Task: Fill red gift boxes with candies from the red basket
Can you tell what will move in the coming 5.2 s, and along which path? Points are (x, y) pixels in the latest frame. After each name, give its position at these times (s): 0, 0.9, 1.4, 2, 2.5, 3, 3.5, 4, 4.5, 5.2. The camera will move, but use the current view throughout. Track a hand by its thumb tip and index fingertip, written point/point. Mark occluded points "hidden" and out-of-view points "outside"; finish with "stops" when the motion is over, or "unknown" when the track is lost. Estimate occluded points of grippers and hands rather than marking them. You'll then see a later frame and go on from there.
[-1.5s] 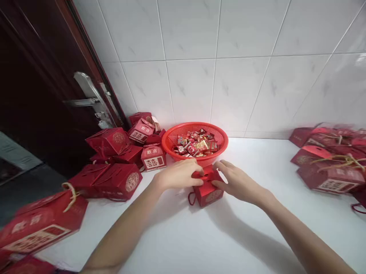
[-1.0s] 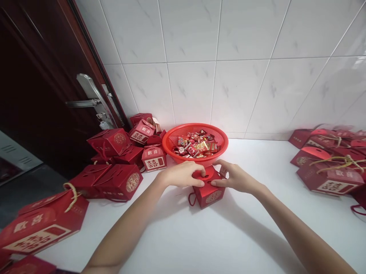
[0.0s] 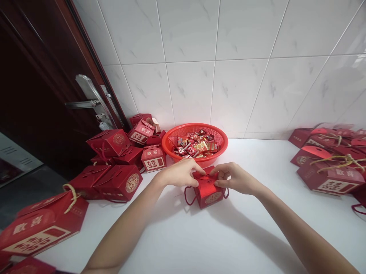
red gift box with red cord handles: (208, 190) (211, 180) (211, 183) (210, 181) (210, 181) (210, 191) (209, 192) (209, 192) (211, 194) (215, 194)
left hand: (197, 185)/(206, 178) (213, 161)/(216, 146) (212, 170)/(223, 157) (203, 170)/(206, 165) (206, 176)/(208, 175) (201, 177)/(205, 184) (204, 181)/(203, 182) (203, 179)/(203, 182) (209, 177)/(206, 179) (207, 178)/(209, 180)
right hand: (216, 184)/(210, 180) (223, 164)/(218, 150) (218, 169)/(214, 157) (221, 173)/(218, 175) (217, 174)/(212, 167) (215, 184)/(209, 176) (215, 184)/(210, 178) (215, 185)/(218, 189) (213, 174)/(209, 176) (214, 180)/(215, 185)

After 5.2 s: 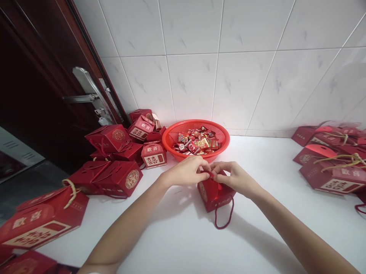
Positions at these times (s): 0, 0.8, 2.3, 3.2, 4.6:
red gift box with red cord handles: (216, 192) (216, 193) (213, 190) (210, 195) (210, 198)
left hand: (207, 175)/(210, 177) (208, 178)/(210, 179) (211, 181)/(210, 183) (210, 183)/(212, 164) (197, 198)/(206, 172)
right hand: (215, 178)/(216, 182) (216, 178)/(217, 182) (223, 172)/(218, 169) (217, 163)/(221, 172) (219, 179)/(215, 176)

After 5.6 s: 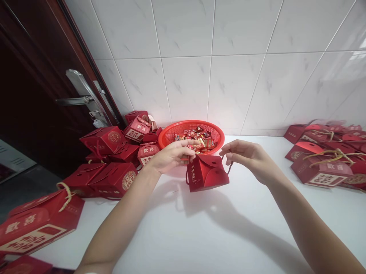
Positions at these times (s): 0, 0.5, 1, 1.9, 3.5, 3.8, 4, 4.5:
red gift box with red cord handles: (208, 173) (217, 182) (218, 179) (258, 184) hidden hidden hidden hidden
red gift box with gold rope handles: (38, 223) (38, 223) (38, 223) (38, 223) (38, 223) (38, 227) (39, 228) (105, 234)
left hand: (196, 152)/(200, 144) (210, 166)/(217, 146) (219, 182)/(221, 146) (219, 185)/(219, 158) (66, 183)/(66, 173) (46, 189)/(38, 191) (34, 187)/(28, 196) (115, 173)/(97, 184)
right hand: (225, 155)/(223, 154) (220, 159)/(218, 153) (219, 159)/(218, 150) (270, 164)/(267, 156) (215, 206)/(207, 209) (203, 224)/(196, 232) (203, 224)/(196, 233) (200, 207)/(196, 210)

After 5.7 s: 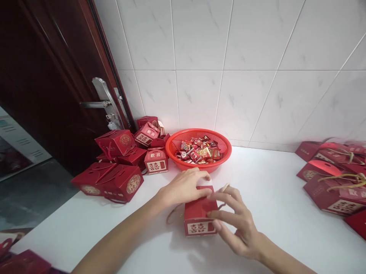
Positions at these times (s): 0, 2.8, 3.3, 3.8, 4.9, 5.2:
red gift box with gold rope handles: (201, 213) (196, 205) stops

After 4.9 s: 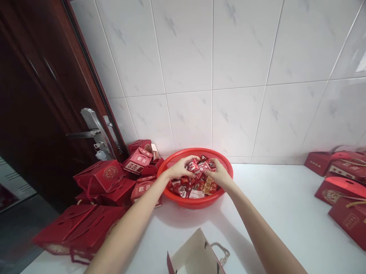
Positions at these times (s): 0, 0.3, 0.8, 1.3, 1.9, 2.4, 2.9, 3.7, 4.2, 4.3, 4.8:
left hand: (196, 179)/(202, 160) (197, 180)/(203, 161) (197, 181)/(202, 162) (200, 175)/(200, 173) (204, 175)/(194, 178) (204, 174)/(197, 177) (203, 175)/(203, 174) (197, 170)/(203, 162) (203, 172)/(204, 169) (202, 171)/(204, 168) (196, 190)/(200, 181)
right hand: (205, 171)/(206, 161) (201, 173)/(201, 167) (207, 163)/(208, 160) (205, 165)/(208, 162) (203, 169)/(205, 166) (201, 169)/(204, 168) (198, 172)/(205, 172) (204, 169)/(207, 164) (199, 168)/(201, 165) (200, 167)/(202, 165) (205, 167)/(211, 164)

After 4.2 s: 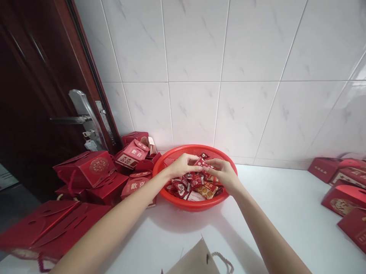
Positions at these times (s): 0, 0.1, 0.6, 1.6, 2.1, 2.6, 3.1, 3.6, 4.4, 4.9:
handful of red wrapped candies: (204, 164) (204, 164) (210, 163) (205, 161) (205, 162) (206, 162) (207, 163) (208, 163) (214, 157) (207, 158)
left hand: (206, 171)/(207, 168) (205, 170)/(206, 167) (195, 190)/(200, 181) (205, 167)/(200, 162) (205, 169)/(202, 163) (188, 180)/(188, 178) (191, 184)/(188, 183) (193, 187)/(196, 184) (198, 159)/(193, 159) (196, 159)/(190, 160)
right hand: (202, 167)/(204, 164) (203, 166)/(204, 163) (208, 165)/(214, 163) (207, 165)/(207, 163) (203, 170)/(205, 164) (205, 168)/(207, 163) (206, 168)/(207, 164) (207, 168)/(207, 164) (210, 160)/(212, 158) (208, 160)/(210, 157)

